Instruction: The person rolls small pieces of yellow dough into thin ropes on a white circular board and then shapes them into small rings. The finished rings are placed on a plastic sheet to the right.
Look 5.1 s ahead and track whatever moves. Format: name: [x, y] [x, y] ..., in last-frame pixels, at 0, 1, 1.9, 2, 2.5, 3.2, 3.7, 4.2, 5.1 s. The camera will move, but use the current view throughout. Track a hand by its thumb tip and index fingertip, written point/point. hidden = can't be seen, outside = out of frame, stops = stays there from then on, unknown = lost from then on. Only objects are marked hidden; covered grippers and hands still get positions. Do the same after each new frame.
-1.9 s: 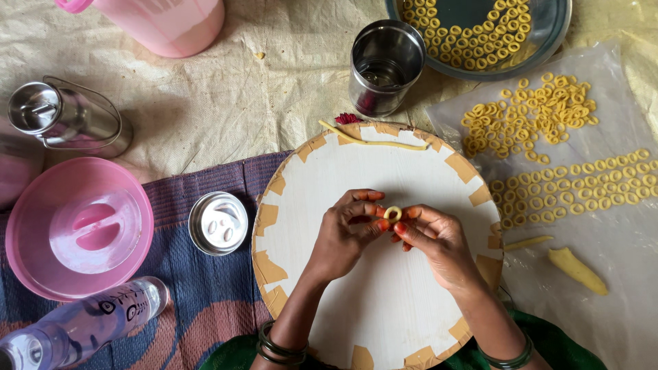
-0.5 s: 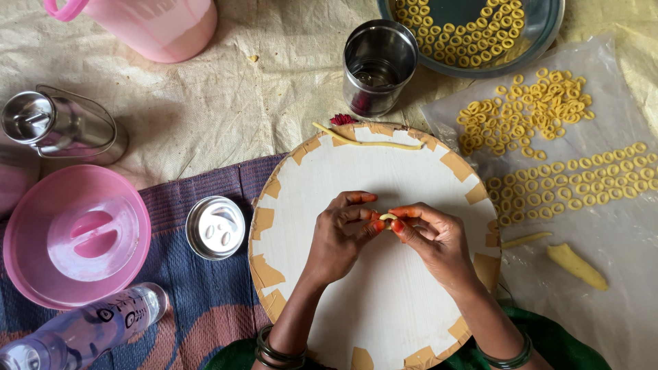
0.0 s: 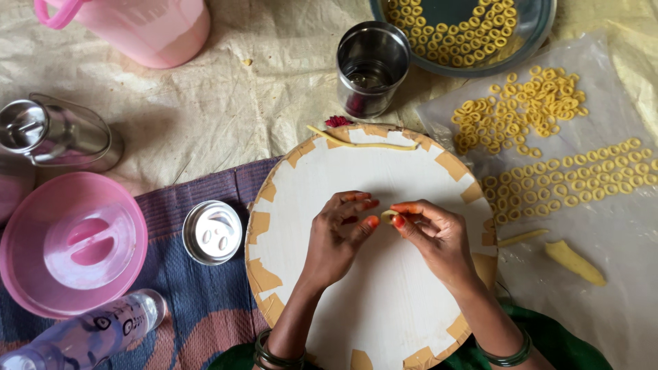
small yellow dough ring: [390, 216] [633, 192] outside stops
short yellow dough rope: [522, 237] [522, 237] [522, 237] [522, 237] [518, 248] [372, 262] [566, 240] [537, 280] [537, 280]
long yellow dough rope: [360, 145] [360, 145] [360, 145] [360, 145] [360, 145] [360, 145] [360, 145] [360, 145] [303, 204]
left hand: [375, 223]/[375, 206] [386, 230]/[384, 205] [386, 225]/[380, 201] [384, 224]/[379, 200] [357, 220]/[355, 204] [306, 216]/[299, 191] [328, 225]/[318, 192] [270, 190]/[264, 164] [218, 191]/[223, 173]
right hand: [398, 223]/[393, 209] [641, 179]/[646, 173] [579, 229]/[583, 226] [545, 243]/[544, 235] [538, 251]/[537, 245] [401, 272]/[401, 259] [580, 249]/[577, 236] [454, 204]/[455, 193] [293, 215]/[301, 201]

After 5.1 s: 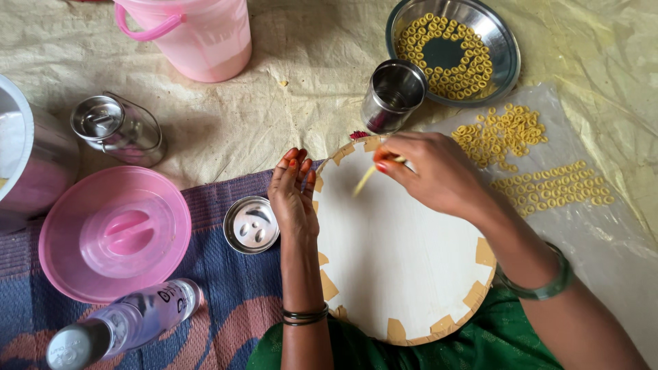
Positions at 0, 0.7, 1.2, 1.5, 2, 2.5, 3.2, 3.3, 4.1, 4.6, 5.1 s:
long yellow dough rope: [370, 173] [393, 236] [390, 198] [405, 207] [406, 215] [428, 208] [419, 224] [419, 226] [411, 231] [397, 205] [403, 227]
left hand: [292, 164]/[294, 151] [296, 161]/[301, 150] [292, 162]/[296, 150] [293, 161]/[297, 150] [293, 164]/[297, 152] [298, 164]/[302, 152] [306, 164]/[310, 153] [306, 164]/[309, 152] [304, 164]/[308, 152] [301, 164]/[305, 152] [295, 163]/[298, 151]
right hand: [382, 169]/[385, 161] [388, 244]/[380, 206] [314, 200]/[312, 162] [361, 226]/[349, 195] [435, 212]/[434, 206] [377, 236]/[367, 200] [361, 246]/[358, 207] [359, 248]/[354, 209] [348, 250]/[344, 211] [321, 189]/[323, 152] [334, 239]/[332, 201]

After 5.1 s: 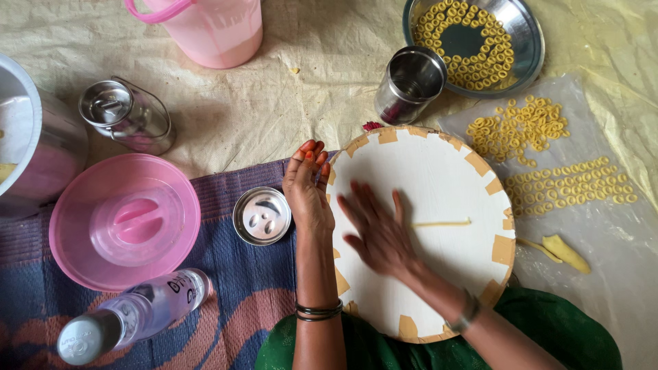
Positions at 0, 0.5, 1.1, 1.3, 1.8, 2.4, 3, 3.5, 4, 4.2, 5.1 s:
long yellow dough rope: [413, 224] [410, 206] [412, 199] [409, 199] [415, 226] [408, 225] [398, 200] [409, 224] [412, 215] [415, 239] [426, 230]
right hand: [343, 234]/[343, 195] [365, 181]/[364, 147] [367, 165]/[370, 131] [342, 176]/[344, 138] [353, 238]/[349, 200] [342, 243]/[341, 202] [321, 180]/[325, 141] [336, 229]/[332, 193] [398, 188]/[397, 155] [402, 237]/[399, 197] [436, 221]/[431, 185]

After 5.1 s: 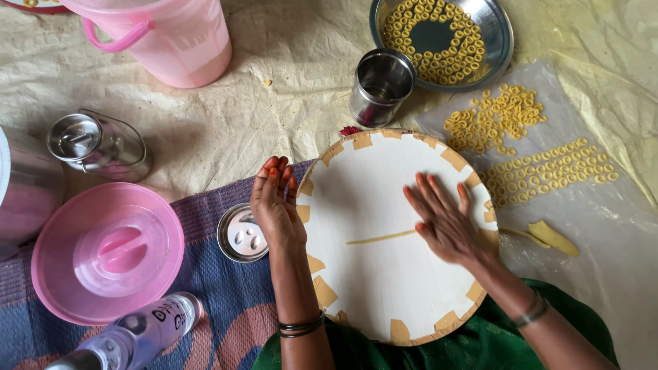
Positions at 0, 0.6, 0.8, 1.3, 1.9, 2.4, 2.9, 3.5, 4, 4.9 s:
long yellow dough rope: [407, 233] [407, 221] [409, 231] [394, 200] [397, 215] [398, 239] [384, 206] [384, 222] [393, 227] [400, 227]
right hand: [417, 224]/[409, 187] [413, 199]/[408, 165] [407, 225]/[404, 187] [346, 172]/[345, 138] [333, 204]/[333, 168] [330, 258]/[324, 219] [308, 181]/[308, 144] [310, 226]/[306, 187] [359, 227]/[356, 191] [389, 222]/[384, 186]

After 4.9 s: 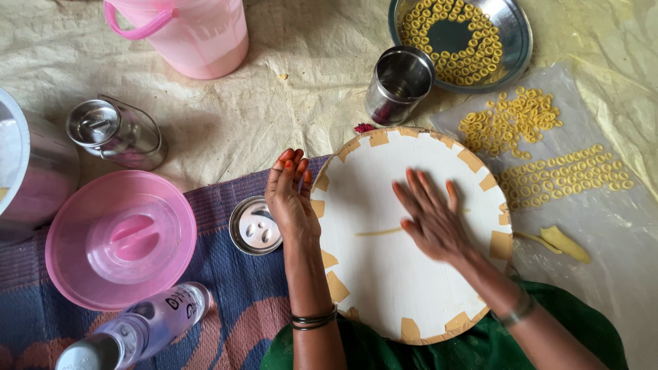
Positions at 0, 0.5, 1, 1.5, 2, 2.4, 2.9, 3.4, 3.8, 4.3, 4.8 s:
long yellow dough rope: [413, 225] [406, 196] [417, 227] [403, 191] [399, 215] [398, 217] [404, 224] [405, 222] [408, 221] [418, 225] [425, 264]
left hand: [287, 164]/[291, 152] [289, 164]/[290, 152] [288, 164]/[291, 152] [290, 167]/[294, 156] [377, 212]/[342, 169] [377, 251]/[352, 184] [395, 282]/[355, 221] [394, 289]/[348, 239] [392, 289]/[348, 239] [383, 267]/[354, 237] [416, 277]/[408, 268]
right hand: [403, 220]/[398, 183] [377, 160]/[378, 127] [368, 254]/[361, 214] [338, 168]/[338, 135] [388, 269]/[431, 219] [390, 270]/[434, 219] [395, 275]/[437, 223] [409, 276]/[439, 235] [393, 240]/[391, 226] [397, 233]/[397, 225] [438, 267]/[433, 259]

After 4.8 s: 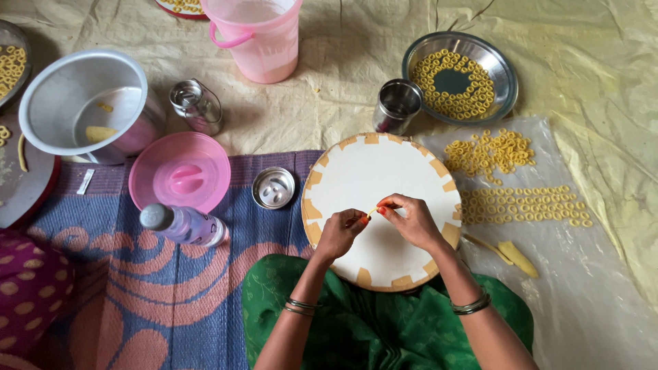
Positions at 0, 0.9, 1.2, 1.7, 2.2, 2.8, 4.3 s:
long yellow dough rope: [374, 211] [388, 271] [397, 267] [411, 280] [422, 281] [427, 271] [419, 260]
small yellow dough ring: hidden hidden hidden hidden [400, 264] [381, 227] [347, 200]
left hand: [366, 219]/[365, 217] [385, 237]/[389, 230] [393, 249]/[393, 239] [398, 267]/[404, 256] [403, 262]/[406, 256] [378, 230]/[383, 227] [343, 203]/[350, 202]
right hand: [380, 210]/[380, 207] [390, 256]/[384, 252] [396, 264]/[388, 264] [409, 266]/[400, 268] [413, 266]/[407, 265] [427, 252]/[417, 252] [417, 247]/[407, 241]

